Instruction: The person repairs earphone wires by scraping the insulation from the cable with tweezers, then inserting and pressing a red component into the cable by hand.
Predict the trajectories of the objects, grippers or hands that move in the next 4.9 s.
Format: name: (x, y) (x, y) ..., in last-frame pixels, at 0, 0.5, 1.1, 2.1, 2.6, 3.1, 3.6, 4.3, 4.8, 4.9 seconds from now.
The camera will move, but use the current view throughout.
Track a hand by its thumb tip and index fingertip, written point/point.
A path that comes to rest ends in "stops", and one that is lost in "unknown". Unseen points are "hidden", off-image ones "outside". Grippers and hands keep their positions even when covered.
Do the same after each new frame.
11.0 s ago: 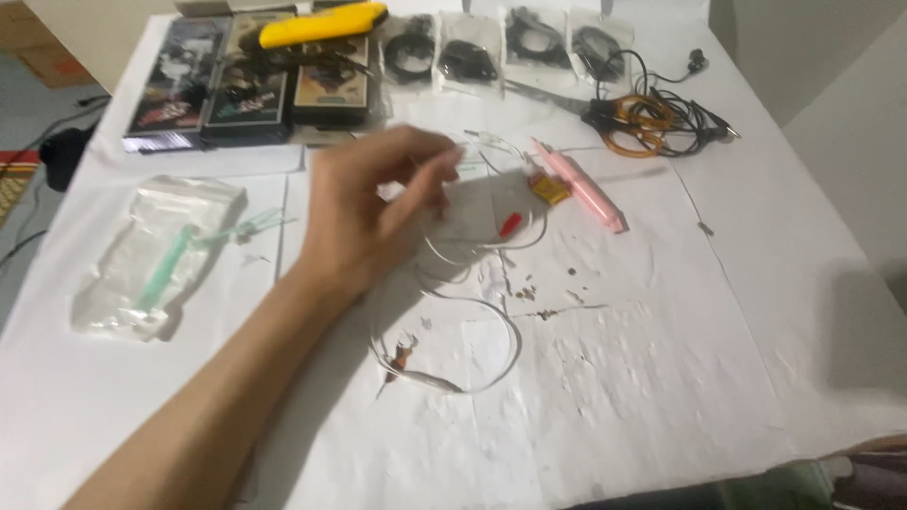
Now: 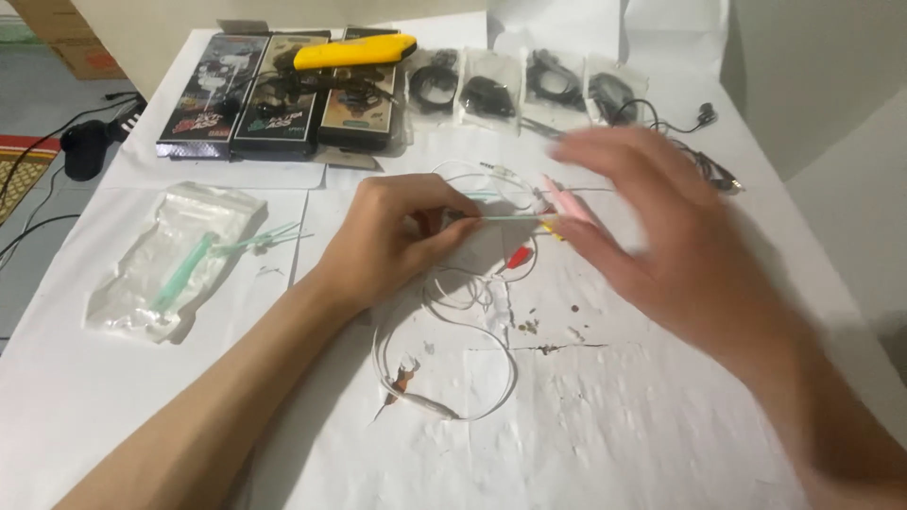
white wired earphones: (453, 323) (455, 320) (455, 318) (454, 322) (453, 323) (453, 324) (455, 315) (456, 314) (457, 310) (454, 300)
thin mint-green stick: (512, 218) (511, 230) (510, 242) (514, 246) (514, 250) (514, 256) (525, 241) (512, 249) (521, 256) (527, 245)
left hand: (470, 232)/(478, 219) (470, 234)/(479, 220) (478, 274)/(474, 244) (494, 275)/(482, 246) (485, 283)/(482, 255) (485, 284)/(480, 258) (478, 266)/(483, 245) (476, 262)/(475, 247) (482, 268)/(465, 257) (480, 265)/(466, 257)
right hand: (542, 214)/(536, 150) (490, 243)/(482, 233) (499, 252)/(492, 250) (492, 251)/(491, 259) (492, 271)/(498, 267) (486, 276)/(500, 274) (499, 254)/(494, 251) (502, 248)/(500, 260) (500, 259)/(501, 250) (500, 259)/(504, 260)

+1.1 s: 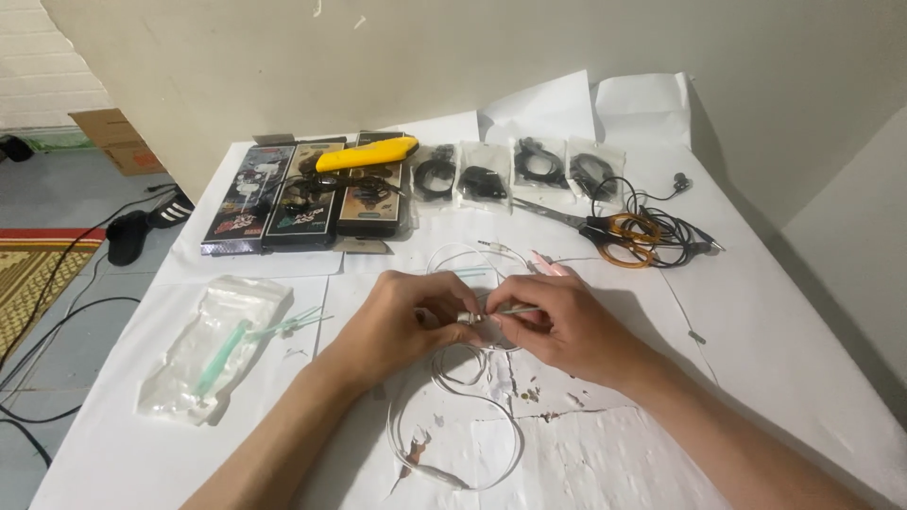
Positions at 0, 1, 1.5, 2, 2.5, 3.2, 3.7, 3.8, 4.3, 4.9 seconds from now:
white wired earphones: (461, 385) (459, 391) (458, 390) (459, 391) (460, 383) (461, 382) (461, 379) (458, 369) stops
right hand: (501, 321)/(494, 320) (493, 321)/(493, 328) (494, 338)/(500, 336) (490, 343)/(502, 342) (500, 323)/(496, 321) (502, 319)/(501, 330) (503, 326)/(504, 318) (502, 325)/(506, 327) (505, 326)/(501, 316) (504, 323)/(508, 331)

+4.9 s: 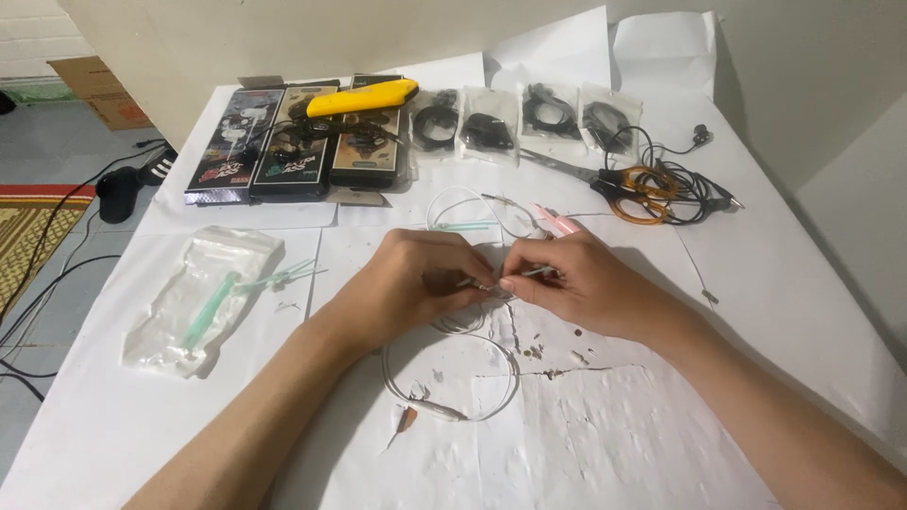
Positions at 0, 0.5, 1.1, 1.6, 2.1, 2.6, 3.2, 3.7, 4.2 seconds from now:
left hand: (482, 302)/(486, 291) (485, 301)/(489, 291) (483, 293)/(489, 284) (485, 292)/(487, 271) (487, 299)/(487, 287) (483, 291)/(479, 283) (485, 297)/(482, 287) stops
right hand: (511, 285)/(515, 293) (516, 282)/(515, 291) (511, 279)/(510, 288) (510, 284)/(504, 290) (515, 279)/(511, 296) (522, 272)/(518, 271) (515, 281)/(509, 281) stops

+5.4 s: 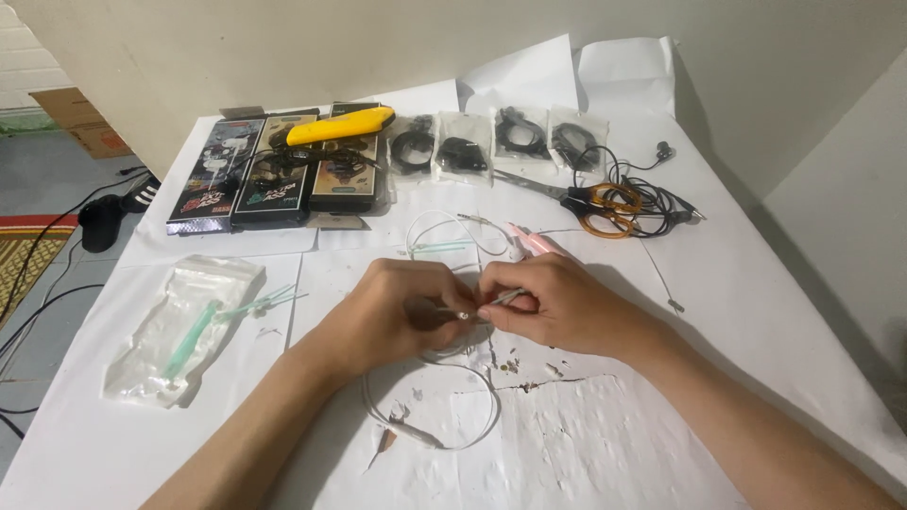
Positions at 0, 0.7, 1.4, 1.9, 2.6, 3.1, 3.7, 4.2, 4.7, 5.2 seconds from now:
white wired earphones: (442, 361) (438, 364) (438, 365) (427, 340) (446, 345) (453, 353) (454, 367) (460, 365) stops
thin mint-green stick: (502, 299) hidden hidden hidden hidden (485, 283) (473, 284) (474, 278) (450, 250) (450, 250)
yellow glue tube with white nozzle: hidden hidden hidden hidden (540, 282) (540, 282) (540, 282) (540, 282) (540, 282) (563, 257)
left hand: (466, 335)/(462, 318) (466, 331)/(468, 303) (469, 331)/(465, 307) (406, 255)/(395, 232) (435, 302)/(434, 287) (454, 319)/(458, 295) (441, 302)/(445, 292) (448, 307)/(449, 296) (446, 303)/(451, 250) (443, 299)/(452, 276)
right hand: (489, 310)/(491, 312) (483, 304)/(480, 310) (489, 304)/(491, 310) (504, 270)/(499, 270) (514, 266)/(515, 262) (504, 291)/(516, 283) (493, 304)/(483, 289) (503, 282)/(494, 270) (524, 268)/(538, 255) (546, 261)/(543, 249)

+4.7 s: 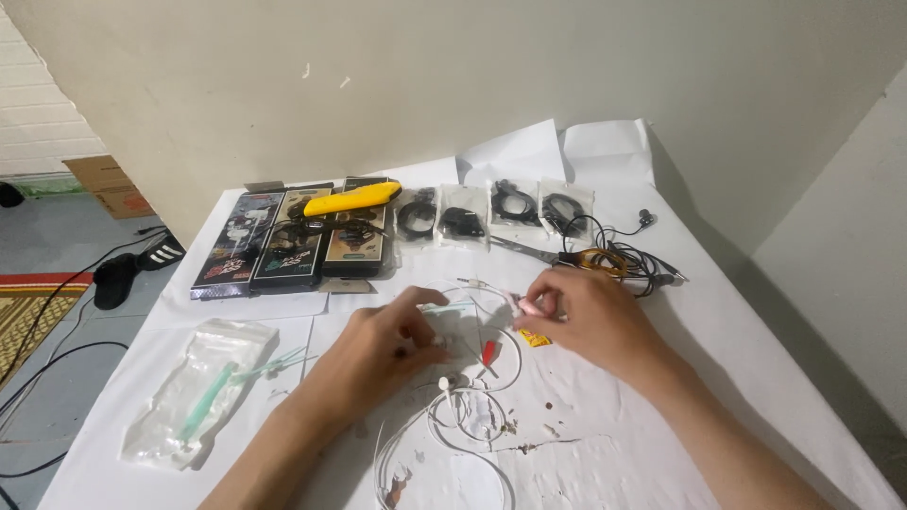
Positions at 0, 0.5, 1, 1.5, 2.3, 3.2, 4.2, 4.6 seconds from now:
yellow glue tube with white nozzle: (530, 336) (555, 315) (500, 332) (511, 353) (497, 339) (501, 333) stops
pink pen-shaped tool: (534, 306) (535, 303) (497, 310) stops
left hand: (446, 358)/(450, 307) (443, 355)/(451, 332) (441, 358)/(461, 335) (451, 376)/(462, 358) (458, 376)/(453, 366) stops
right hand: (520, 323)/(533, 310) (542, 316)/(538, 304) (503, 340)/(480, 310) (490, 374)/(483, 356) (503, 328)/(493, 334) (501, 329)/(497, 334) (500, 343)/(498, 342) (503, 342)/(500, 343)

